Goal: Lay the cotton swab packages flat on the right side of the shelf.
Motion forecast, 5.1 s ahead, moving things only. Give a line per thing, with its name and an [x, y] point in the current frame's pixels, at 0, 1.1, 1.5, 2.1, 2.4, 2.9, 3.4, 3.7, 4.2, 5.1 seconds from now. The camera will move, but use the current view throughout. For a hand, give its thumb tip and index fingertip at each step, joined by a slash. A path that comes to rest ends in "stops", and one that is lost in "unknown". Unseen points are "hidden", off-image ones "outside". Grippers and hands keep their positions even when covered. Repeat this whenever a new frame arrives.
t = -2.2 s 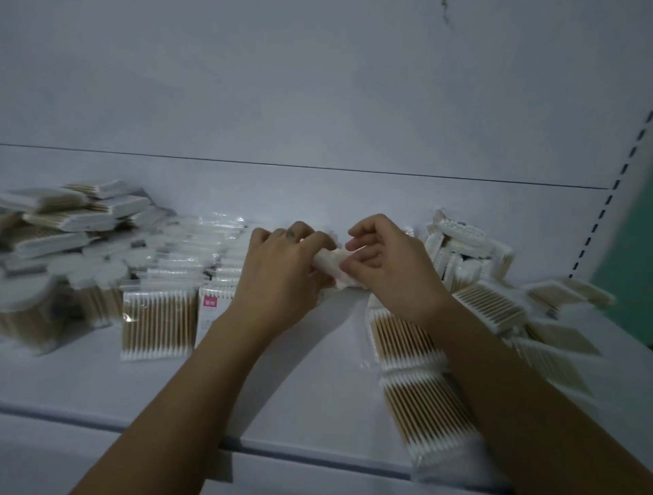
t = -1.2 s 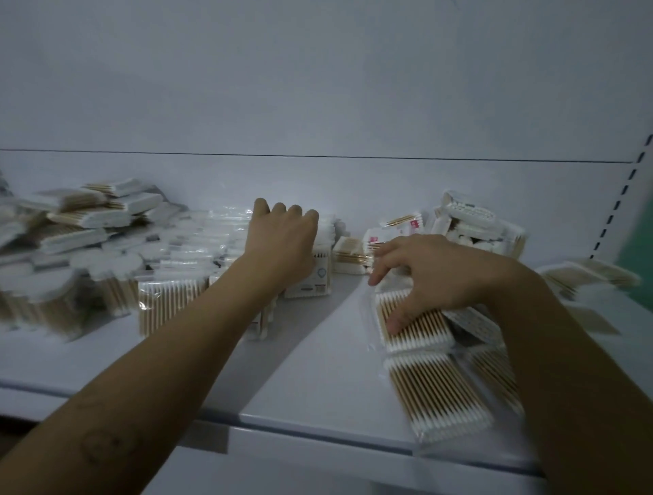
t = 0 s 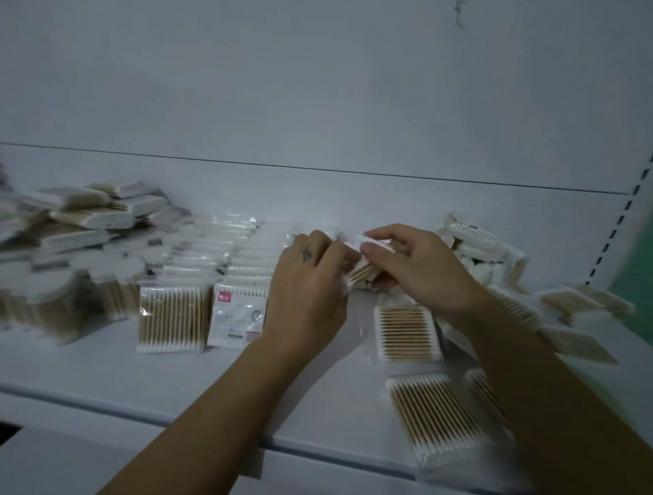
cotton swab packet: [363, 265] [345, 261] [309, 295] [306, 294] [306, 294] [306, 294] [306, 294] [306, 294] hidden hidden
cotton swab packet: [406, 333] [406, 333] [408, 336] [379, 311] [371, 280] [374, 259] [331, 263] [340, 252] [334, 307] hidden
left hand: [337, 282]/[342, 256] [344, 252]/[336, 232] [321, 282]/[328, 248] [312, 276]/[331, 247] [326, 251]/[342, 226] [345, 248]/[340, 236] [329, 278]/[308, 252] [324, 272]/[304, 258] [334, 311]/[328, 279] [315, 301]/[331, 255]
right hand: [362, 239]/[362, 234] [358, 288]/[361, 257] [378, 346]/[361, 293] [357, 311]/[372, 276] [365, 259]/[375, 248] [380, 266]/[388, 246] [344, 274]/[361, 236] [357, 255]/[371, 220] [336, 299]/[338, 284] [386, 319]/[378, 295]

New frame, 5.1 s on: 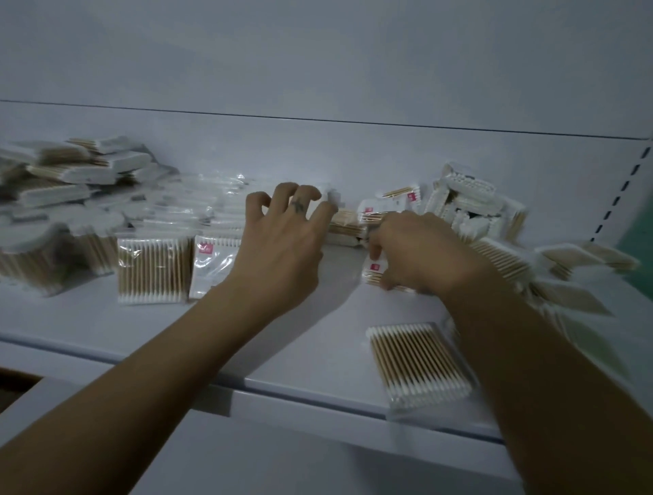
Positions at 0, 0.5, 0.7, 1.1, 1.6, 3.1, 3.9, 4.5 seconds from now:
cotton swab packet: [386, 272] [390, 274] [381, 268] [367, 200] [329, 209] [291, 269] [296, 248] [296, 248]
cotton swab packet: hidden hidden hidden [407, 248] [407, 248] [400, 259] [352, 244] [303, 251]
left hand: [302, 256]/[318, 207] [334, 271]/[344, 251] [338, 279]/[346, 263] [354, 259]/[359, 239] [340, 231]/[316, 195] [285, 250]/[290, 210] [344, 239]/[327, 185] [308, 191]/[310, 200]
right hand: [377, 275]/[370, 250] [367, 261]/[376, 260] [368, 282]/[381, 264] [380, 190]/[378, 187] [342, 205]/[340, 177] [388, 262]/[373, 227] [367, 237]/[352, 217] [329, 245]/[322, 208]

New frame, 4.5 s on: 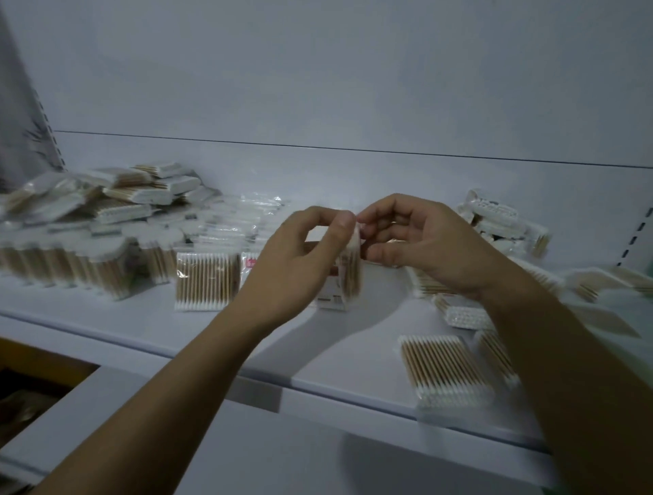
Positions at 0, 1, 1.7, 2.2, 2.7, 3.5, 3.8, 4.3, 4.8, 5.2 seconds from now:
cotton swab packet: [347, 263] [328, 290] stops
cotton swab packet: [374, 244] [374, 244] [374, 244] [374, 244] [379, 245] [372, 249] [385, 226] [396, 162] [390, 187] [374, 218]
left hand: [356, 213]/[353, 220] [323, 278]/[333, 254] [348, 242]/[348, 216] [354, 210]/[349, 202] [372, 205]/[371, 198] [379, 207]/[377, 197] [370, 199]/[366, 187] [392, 173]/[380, 163] [363, 182]/[356, 179] [354, 206]/[359, 194]
right hand: [370, 259]/[363, 226] [364, 272]/[360, 265] [390, 244]/[386, 234] [366, 255]/[377, 234] [382, 249]/[388, 235] [365, 266]/[369, 241] [385, 248]/[394, 242] [411, 201]/[390, 152] [397, 178]/[398, 165] [374, 210]/[376, 207]

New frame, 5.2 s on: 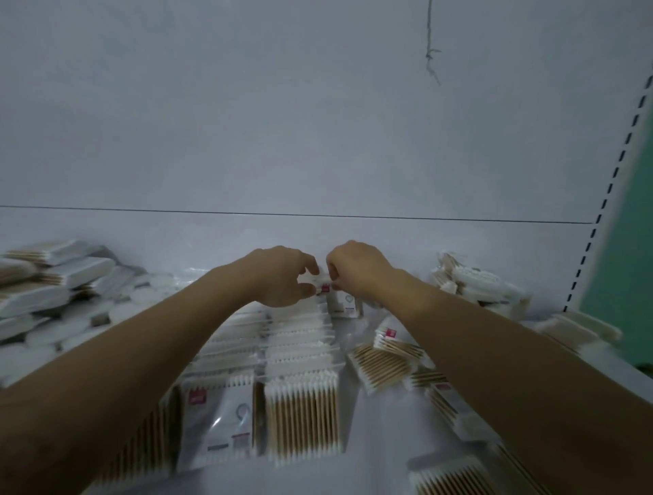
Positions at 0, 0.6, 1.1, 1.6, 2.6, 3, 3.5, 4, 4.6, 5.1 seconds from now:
cotton swab packet: [397, 294] [397, 294] [394, 294] [351, 232] [338, 306] [339, 309] [342, 308] hidden hidden hidden
cotton swab packet: [402, 313] [402, 313] [402, 313] [402, 313] [406, 314] [408, 315] [401, 272] [355, 304] [343, 320] [355, 325]
left hand: [318, 287]/[319, 269] [324, 280]/[328, 269] [358, 291]/[357, 274] [352, 241]/[341, 235] [327, 290]/[321, 270] [356, 297]/[351, 276] [352, 286]/[349, 266] [319, 282]/[329, 258] [324, 281]/[329, 265] [374, 304]/[374, 286]
right hand: [336, 281]/[337, 277] [347, 275]/[343, 262] [398, 281]/[393, 274] [357, 232]/[359, 198] [335, 295]/[342, 284] [375, 317]/[387, 307] [406, 262]/[394, 247] [353, 305]/[338, 270] [336, 296]/[334, 286] [405, 326]/[397, 305]

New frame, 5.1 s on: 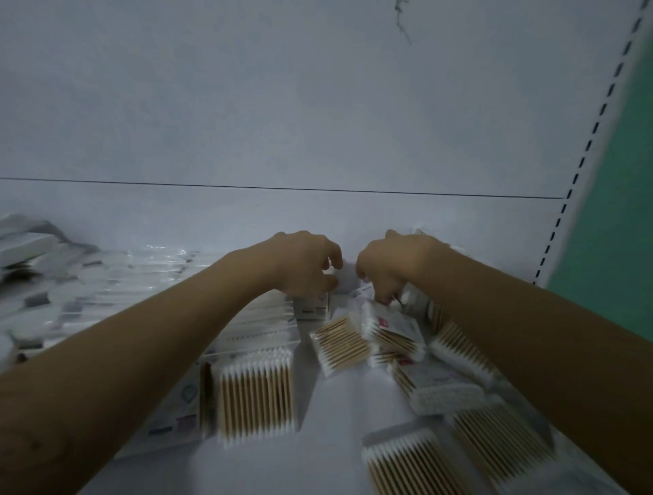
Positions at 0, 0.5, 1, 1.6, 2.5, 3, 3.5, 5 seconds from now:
cotton swab packet: [373, 294] [370, 240] [334, 220] [320, 298] [321, 303] [313, 306] [331, 318] hidden
cotton swab packet: [393, 331] [393, 331] [393, 331] [395, 334] [375, 327] [366, 304] [366, 286] [329, 306]
cotton swab packet: [340, 344] [340, 344] [340, 344] [340, 344] [340, 344] [340, 344] [340, 344] [390, 329]
left hand: [341, 279]/[343, 261] [338, 252]/[326, 229] [329, 215]/[317, 210] [343, 304]/[335, 267] [324, 290]/[338, 273] [318, 283]/[333, 265] [391, 271]/[370, 267] [319, 292]/[329, 277]
right hand: [375, 301]/[369, 280] [369, 239]/[378, 211] [338, 247]/[349, 230] [341, 334]/[342, 288] [362, 338]/[343, 289] [348, 312]/[351, 265] [343, 301]/[363, 261] [364, 323]/[357, 295]

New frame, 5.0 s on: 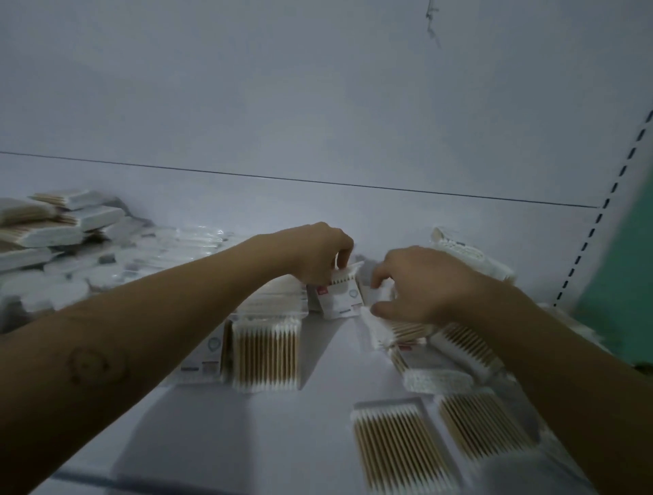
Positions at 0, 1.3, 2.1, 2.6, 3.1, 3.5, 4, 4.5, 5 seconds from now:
cotton swab packet: [391, 317] [393, 328] [365, 233] [343, 307] [337, 311] [331, 310] [328, 313] [328, 313] hidden
cotton swab packet: [402, 338] [402, 338] [402, 338] [402, 338] [391, 340] [386, 335] [394, 274] [358, 302] [340, 317]
left hand: [330, 277]/[341, 265] [359, 295]/[368, 270] [356, 244]/[325, 221] [340, 293]/[348, 271] [343, 305]/[350, 275] [336, 300]/[348, 260] [368, 258]/[362, 224] [341, 254]/[340, 230] [343, 291]/[347, 273]
right hand: [366, 308]/[364, 284] [372, 344]/[375, 308] [378, 247]/[369, 228] [374, 302]/[373, 280] [363, 351]/[363, 302] [365, 351]/[369, 301] [408, 253]/[396, 249] [378, 286]/[366, 274] [338, 302]/[341, 267]

